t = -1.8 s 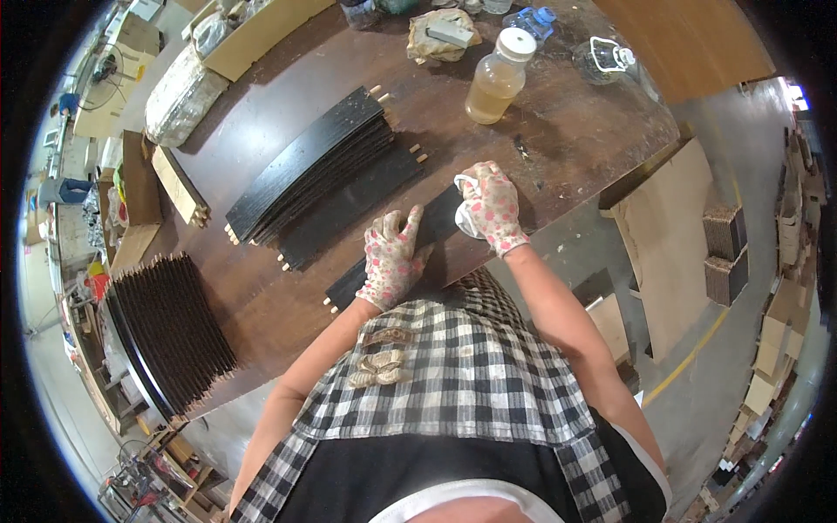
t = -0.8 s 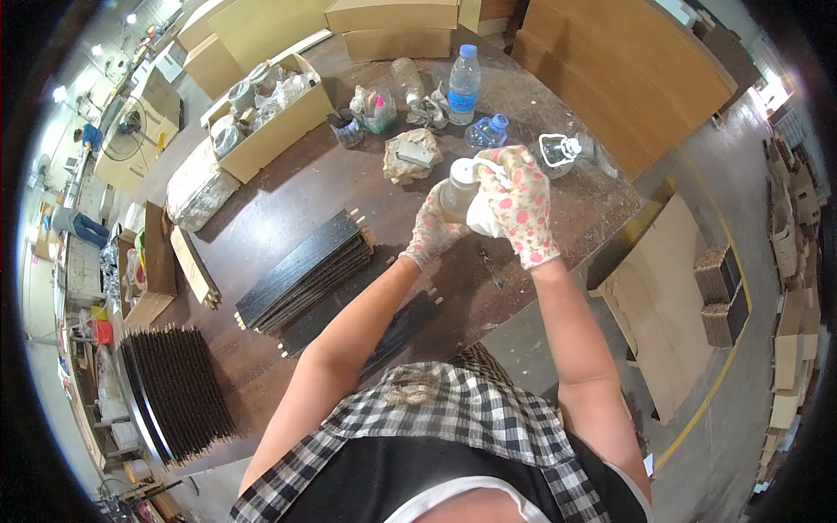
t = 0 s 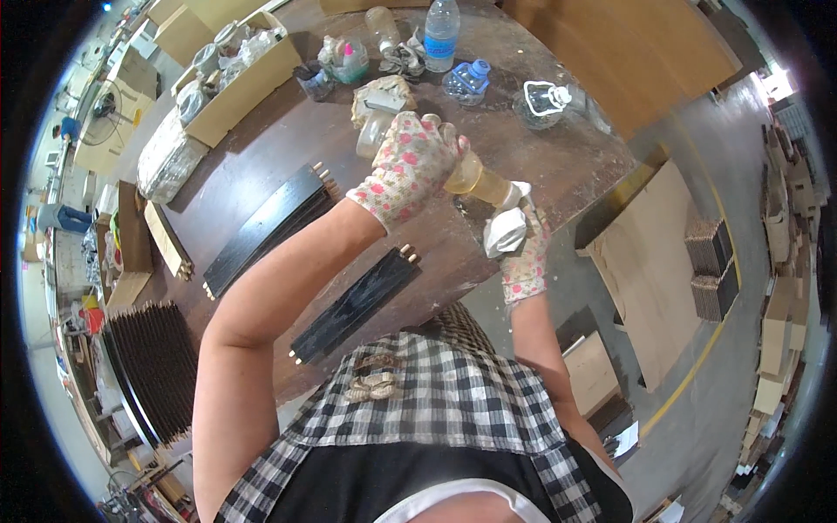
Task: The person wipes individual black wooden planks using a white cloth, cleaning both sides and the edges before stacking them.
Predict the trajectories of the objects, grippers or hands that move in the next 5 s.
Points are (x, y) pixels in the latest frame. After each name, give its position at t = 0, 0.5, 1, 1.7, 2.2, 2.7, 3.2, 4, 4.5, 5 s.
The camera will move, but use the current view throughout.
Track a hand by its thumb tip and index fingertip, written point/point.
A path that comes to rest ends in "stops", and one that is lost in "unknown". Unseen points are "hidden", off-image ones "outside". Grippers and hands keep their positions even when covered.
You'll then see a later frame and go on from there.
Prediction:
white cloth: (506, 228) (435, 158) (439, 273) (429, 263) (428, 271) (460, 254) (423, 272) (425, 285) (384, 283) (418, 248)
white-capped bottle of yellowish liquid: (464, 173) (413, 162) (426, 161) stops
left hand: (428, 167)/(445, 145) (438, 185)/(418, 143) (414, 293)/(397, 258) (408, 291)/(391, 256) stops
right hand: (527, 199)/(520, 193) (445, 123)/(446, 114) (430, 250)/(433, 245) (422, 241)/(430, 238) (422, 247)/(429, 241) (455, 226)/(460, 225) (412, 248)/(419, 246) (412, 264)/(419, 259) (378, 264)/(383, 252) (411, 235)/(407, 235)

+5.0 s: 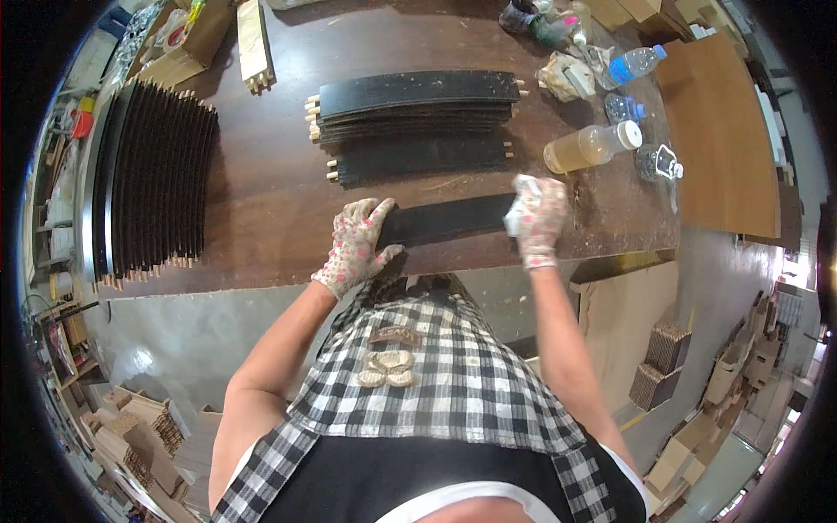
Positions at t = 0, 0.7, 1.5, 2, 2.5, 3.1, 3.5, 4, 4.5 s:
white cloth: (521, 207) (548, 234) (508, 229) (378, 253) (473, 231) (612, 128) (631, 168) (639, 180) (577, 184)
black wooden plank with dowels: (442, 220) (445, 240) (444, 243) (449, 240) (450, 242) (443, 240) (422, 235) (410, 233) (411, 233)
left hand: (391, 244)/(391, 200) (390, 266)/(393, 223) (386, 267)/(377, 212) (380, 264)/(367, 208) (386, 265)/(375, 207) (366, 270)/(358, 216) (348, 266)/(338, 219) (339, 266)/(328, 218) (350, 270)/(329, 218)
right hand: (522, 191)/(518, 189) (563, 212)/(567, 210) (519, 211)/(525, 205) (379, 258)/(379, 251) (476, 222)/(482, 218) (614, 108)/(624, 109) (635, 143)/(636, 139) (645, 155)/(645, 153) (588, 150)/(587, 141)

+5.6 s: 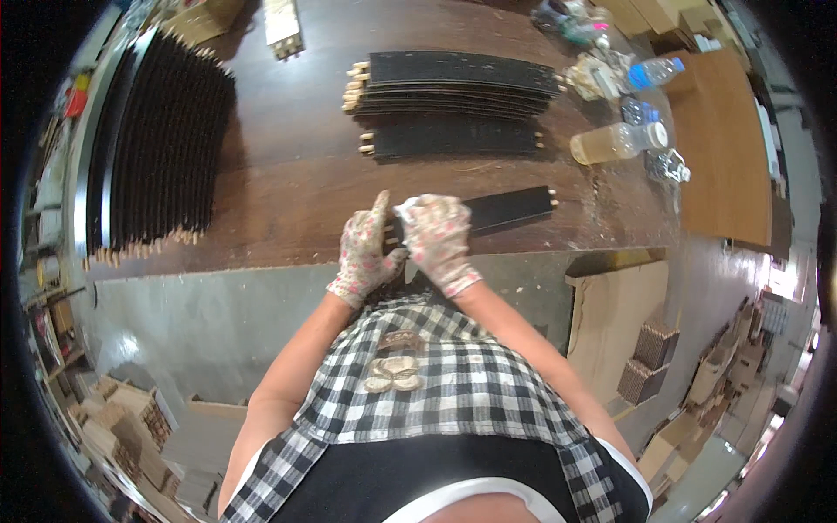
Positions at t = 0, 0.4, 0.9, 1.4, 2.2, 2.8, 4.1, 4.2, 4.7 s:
white cloth: (408, 216) (552, 196) (395, 245) (474, 227) (401, 221) (516, 186) (438, 219) (428, 217) (481, 185)
black wooden plank with dowels: (476, 214) (473, 218) (464, 219) (468, 216) (460, 205) (441, 210) (446, 211) (443, 207) (437, 209)
left hand: (401, 250)/(384, 191) (395, 251)/(380, 193) (392, 249)/(372, 193) (398, 245)/(388, 192) (391, 240)/(388, 215) (392, 241)/(388, 220) (362, 231)/(383, 216) (365, 232)/(386, 216) (369, 237)/(382, 222)
right hand: (407, 220)/(415, 211) (557, 183)/(561, 181) (394, 259)/(394, 249) (471, 230)/(469, 226) (404, 228)/(405, 216) (520, 175)/(520, 168) (453, 224)/(453, 207) (422, 222)/(422, 199) (491, 165)/(481, 161)

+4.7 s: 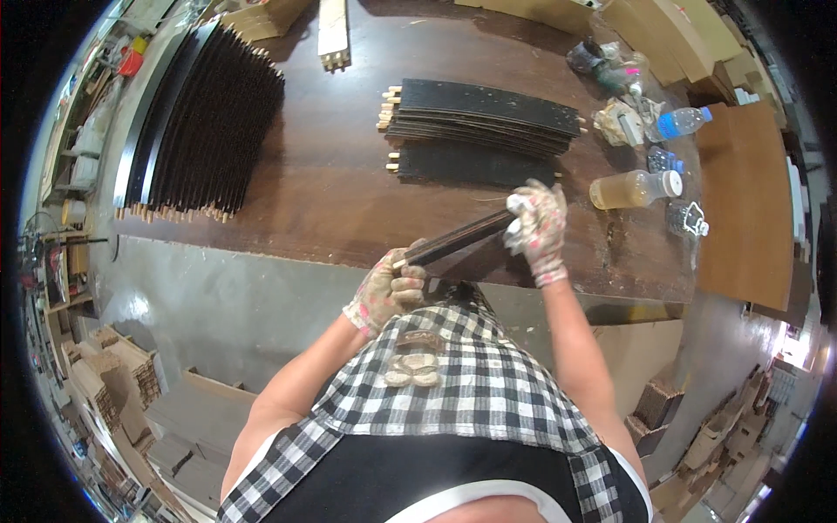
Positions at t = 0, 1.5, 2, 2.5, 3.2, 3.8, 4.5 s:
white cloth: (517, 218) (403, 179) (429, 253) (451, 264) (502, 306) (493, 307) (572, 318)
black wooden plank with dowels: (473, 234) (411, 188) (153, 94) (157, 105) stops
black wooden plank with dowels: (477, 166) (477, 166) (477, 166) (477, 166) (484, 205) (334, 214) (516, 255)
left hand: (406, 248)/(421, 237) (400, 188)/(403, 156) (159, 116)/(159, 78) (226, 115)/(223, 88) (422, 225)/(427, 186) (316, 264)/(311, 231) (445, 298)/(462, 265)
right hand: (529, 202)/(520, 196) (429, 184)/(422, 168) (426, 240)/(425, 234) (455, 251)/(449, 243) (509, 285)/(507, 271) (498, 286)/(493, 273) (584, 297)/(586, 283)

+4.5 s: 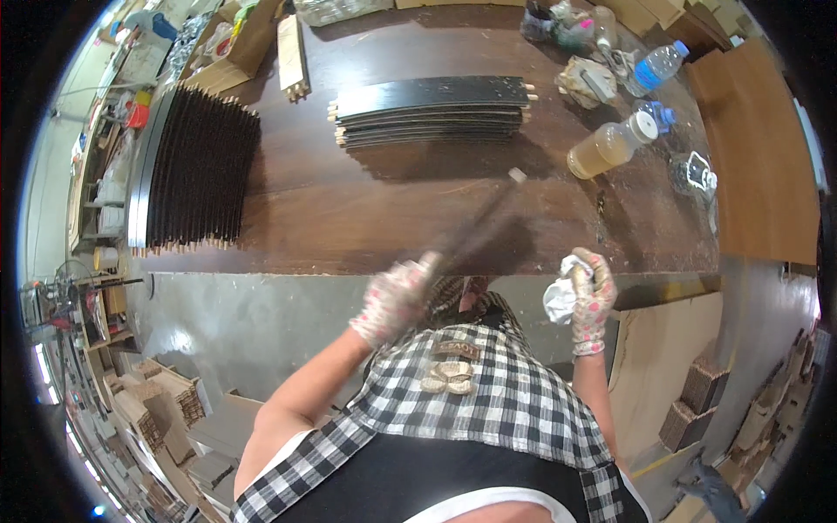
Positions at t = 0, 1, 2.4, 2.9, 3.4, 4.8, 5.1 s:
white cloth: (562, 293) (550, 253) (607, 270) (463, 220) (431, 247) (463, 251) (455, 250)
black wooden plank with dowels: (468, 231) (444, 215) (459, 223) (450, 228) (460, 224) (493, 239) (487, 239)
small metal scraper blade: (600, 207) (600, 207) (596, 236) hidden hidden (568, 225) (534, 235)
left hand: (425, 288)/(434, 252) (395, 256)/(392, 217) (404, 250)/(406, 216) (481, 232)/(483, 197) (430, 255)/(425, 243) (449, 260)/(455, 227) (444, 261)/(448, 224)
right hand: (572, 268)/(572, 252) (565, 228)/(570, 213) (611, 240)/(619, 241) (564, 223)/(563, 209) (608, 238)/(611, 232) (575, 222)/(574, 226) (543, 233)/(540, 230)

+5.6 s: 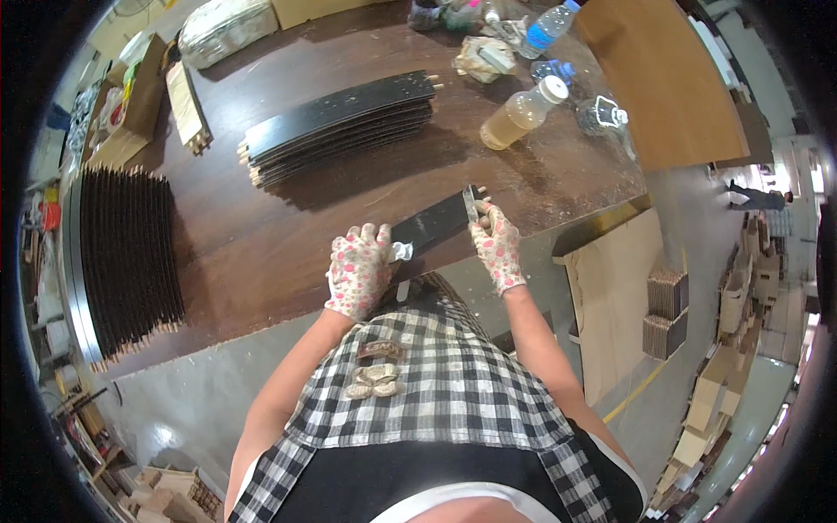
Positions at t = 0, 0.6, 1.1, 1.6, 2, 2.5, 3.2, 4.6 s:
white cloth: (402, 251) (401, 252) (405, 250) (364, 269) (363, 281) (396, 271) (392, 273) (339, 286)
black wooden plank with dowels: (416, 233) (416, 234) (417, 231) (407, 239) (410, 238) (433, 229) (438, 227) (403, 230)
small metal scraper blade: (471, 205) (469, 205) (424, 220) (472, 196) (408, 227) (441, 212) (455, 210) (481, 194)
left hand: (391, 258)/(382, 231) (390, 259)/(383, 231) (394, 260)/(385, 228) (357, 280)/(350, 245) (342, 284)/(348, 262) (374, 274)/(377, 258) (375, 281)/(376, 259) (332, 286)/(331, 267)
right hand: (473, 223)/(478, 205) (470, 223)/(467, 202) (445, 233)/(441, 215) (464, 221)/(460, 199) (425, 237)/(420, 215) (432, 236)/(429, 215) (460, 229)/(457, 213) (482, 205)/(484, 200)

